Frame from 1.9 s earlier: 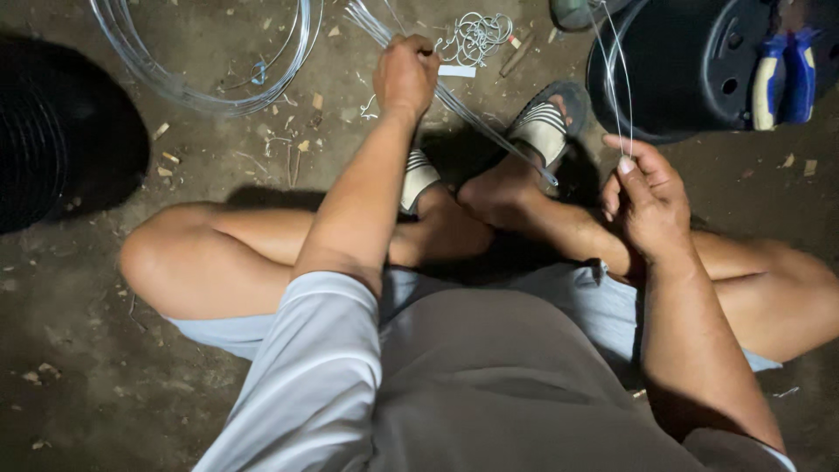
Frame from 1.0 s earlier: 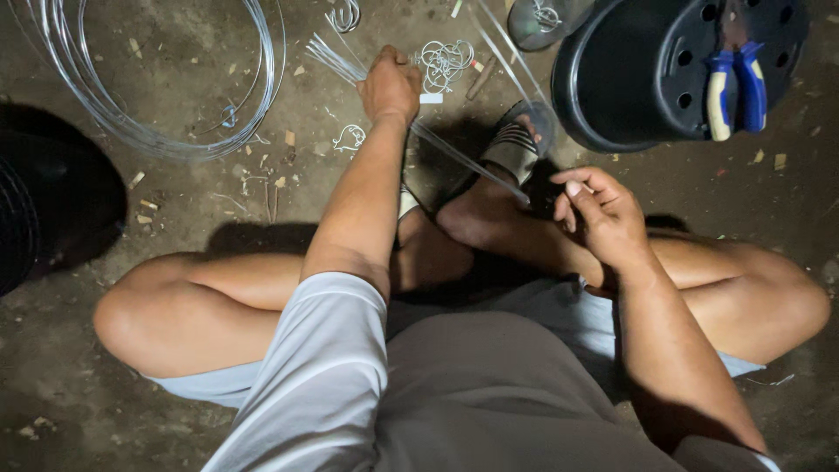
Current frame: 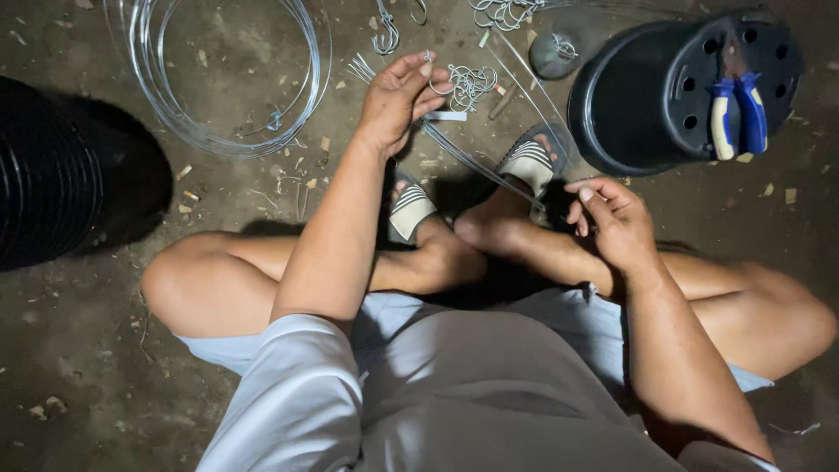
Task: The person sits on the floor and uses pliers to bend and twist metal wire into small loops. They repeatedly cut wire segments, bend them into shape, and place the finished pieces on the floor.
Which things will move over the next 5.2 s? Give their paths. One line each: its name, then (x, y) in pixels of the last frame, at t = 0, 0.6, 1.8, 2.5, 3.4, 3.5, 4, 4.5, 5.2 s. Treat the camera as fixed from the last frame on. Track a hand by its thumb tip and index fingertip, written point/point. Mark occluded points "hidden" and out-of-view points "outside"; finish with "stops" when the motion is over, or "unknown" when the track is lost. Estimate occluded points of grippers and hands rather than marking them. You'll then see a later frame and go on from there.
long folded thin wire: (537, 105) (554, 109) (511, 145) (574, 101) (538, 82) (538, 85) (536, 88) (535, 98) (475, 112)
small wire hook: hidden hidden hidden hidden hidden hidden (470, 86) (455, 87) (338, 62)
small wire hook: (435, 72) (472, 121) (497, 207) (431, 84) (423, 90) stops
left hand: (427, 68)/(434, 58) (455, 112)/(462, 102) (492, 181)/(502, 189) (430, 82)/(429, 83) (473, 73)/(473, 70) (475, 80)/(472, 70) (476, 87)/(476, 83) (435, 90)/(440, 90) (325, 86)/(330, 56)
right hand: (583, 191)/(569, 191) (581, 197)/(570, 196) (511, 215)/(504, 220) (580, 160)/(570, 169) (565, 151)/(558, 151) (565, 154)/(558, 151) (563, 158)/(556, 156) (569, 172)/(557, 169) (558, 235)/(545, 232)

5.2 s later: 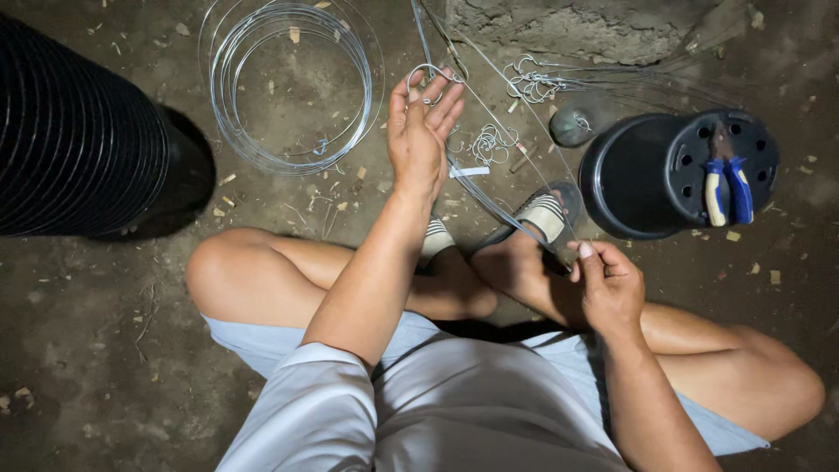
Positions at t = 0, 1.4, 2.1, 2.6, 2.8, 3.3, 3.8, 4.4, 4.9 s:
long folded thin wire: (524, 138) (500, 159) (517, 257) (506, 270) (511, 266) (512, 261) (539, 243) (636, 163) (690, 146)
small wire hook: (427, 79) (518, 164) (551, 177) (548, 203) (544, 202) (543, 191) (567, 200) (536, 162) (509, 130)
left hand: (413, 93)/(421, 74) (501, 163)/(512, 161) (530, 184)/(544, 186) (547, 204)/(557, 209) (543, 202)/(555, 207) (540, 195)/(553, 199) (557, 213)/(560, 206) (592, 307)/(615, 262) (509, 144)/(530, 138)
right hand: (584, 247)/(571, 247) (551, 221)/(546, 211) (577, 191)/(574, 182) (631, 184)/(645, 167) (703, 183)/(761, 157) (716, 192)/(770, 173) (623, 162)/(618, 158) (651, 117)/(642, 111) (697, 173)/(684, 173)

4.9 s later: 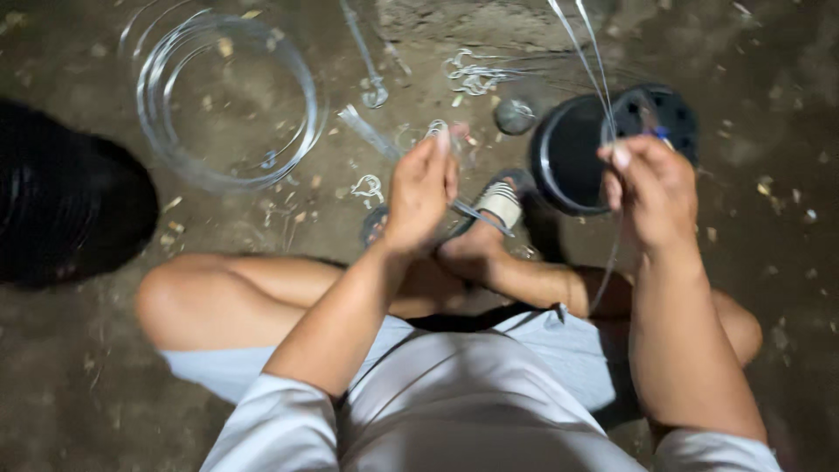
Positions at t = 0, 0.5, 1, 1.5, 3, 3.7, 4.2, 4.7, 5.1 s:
long folded thin wire: (610, 131) (506, 191) (503, 188) (506, 188) (511, 182) (564, 183) (577, 178) (589, 174) (593, 174)
small wire hook: (446, 131) (391, 105) (396, 108) (402, 110) (502, 192) (514, 219) (522, 238) (529, 230) (526, 220)
left hand: (447, 145)/(467, 137) (379, 108)/(405, 97) (385, 113)/(413, 103) (392, 114)/(419, 107) (501, 195)/(506, 182) (517, 243)/(522, 237) (519, 249)/(527, 236) (519, 236)/(535, 233) (515, 219)/(528, 213)
right hand: (619, 155)/(608, 156) (534, 222)/(526, 223) (530, 222)/(523, 221) (531, 221)/(523, 222) (506, 174)/(497, 177) (617, 120)/(608, 127) unknown

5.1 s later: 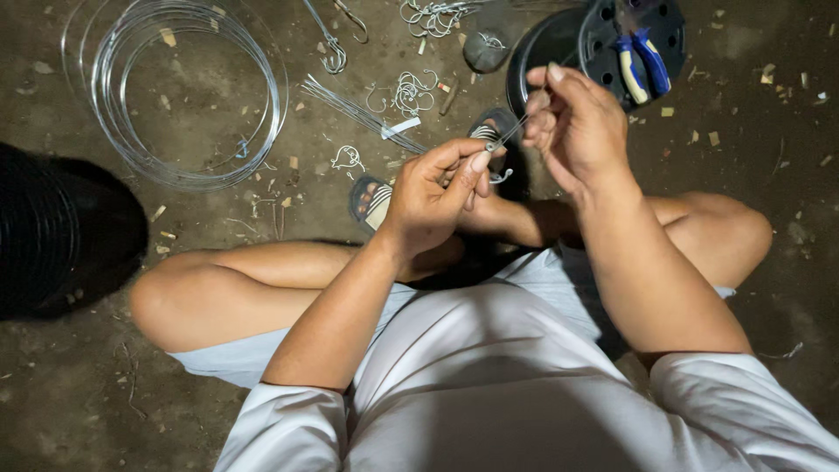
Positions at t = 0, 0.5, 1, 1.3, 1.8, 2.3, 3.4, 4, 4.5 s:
long folded thin wire: (564, 92) (621, 109) (618, 111) (586, 76) (585, 77) (592, 80) (579, 100) (571, 103) (556, 106)
small wire hook: (496, 160) (466, 144) (470, 155) (478, 187) (465, 186) (469, 184) (479, 182) (479, 168) (480, 169)
left hand: (483, 162)/(497, 152) (450, 137)/(464, 126) (455, 140)/(469, 140) (475, 166)/(492, 168) (473, 158)/(486, 166) (481, 159)/(489, 172) (491, 164)/(491, 174) (500, 167)/(500, 175) (496, 167)/(500, 179)
right hand: (561, 68)/(539, 77) (562, 118)/(547, 106) (557, 125)/(556, 117) (589, 73)/(574, 83) (574, 93)/(558, 100) (580, 97)/(564, 105) (558, 116)/(549, 120) (561, 112)/(550, 117) (511, 158)/(507, 163)

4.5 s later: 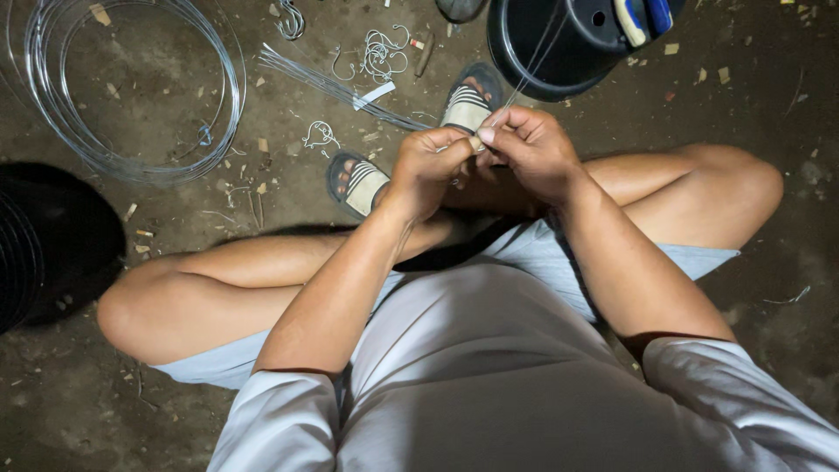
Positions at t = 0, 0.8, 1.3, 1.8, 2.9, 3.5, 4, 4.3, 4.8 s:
long folded thin wire: (535, 66) (563, 70) (560, 62) (523, 23) outside hidden hidden hidden hidden
small wire hook: (456, 147) (464, 153) (444, 147) (389, 98) outside hidden hidden hidden hidden
left hand: (473, 143)/(479, 155) (469, 144)/(480, 149) (460, 137)/(466, 140) (394, 77)/(397, 84) outside (294, 59)/(281, 49) (336, 72)/(336, 66) (370, 65)/(366, 52) (376, 74)/(374, 70)
right hand: (490, 131)/(486, 137) (494, 122)/(489, 123) (481, 121)/(475, 130) outside (470, 51)/(468, 48) (473, 94)/(472, 80) (471, 105)/(475, 91) (463, 100)/(471, 85) (462, 96)/(469, 83)

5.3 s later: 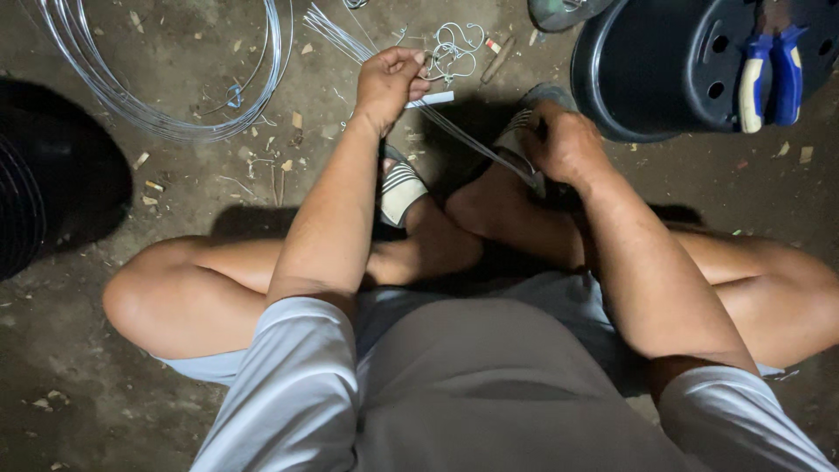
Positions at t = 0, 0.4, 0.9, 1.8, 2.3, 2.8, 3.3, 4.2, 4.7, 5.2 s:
bundle of straight cut wires: (425, 108) (425, 108) (408, 86) (421, 100) (422, 96) (422, 91) (444, 92) (440, 89) (446, 76) (436, 75)
left hand: (422, 56)/(424, 57) (417, 57)/(421, 57) (412, 99)/(420, 114) (463, 139)/(472, 142) (454, 129)/(461, 128) (454, 125)/(460, 124) (459, 124)/(466, 121) (458, 124)/(457, 117) (465, 127)/(458, 113) (459, 123)/(457, 114)
right hand: (521, 134)/(536, 124) (525, 130)/(533, 121) (507, 165)/(511, 157) (524, 221)/(514, 219) (524, 205)/(512, 202) (522, 191)/(511, 190) (524, 187)/(514, 184) (506, 192)/(505, 181) (505, 190)/(506, 186) (502, 192)/(510, 199)

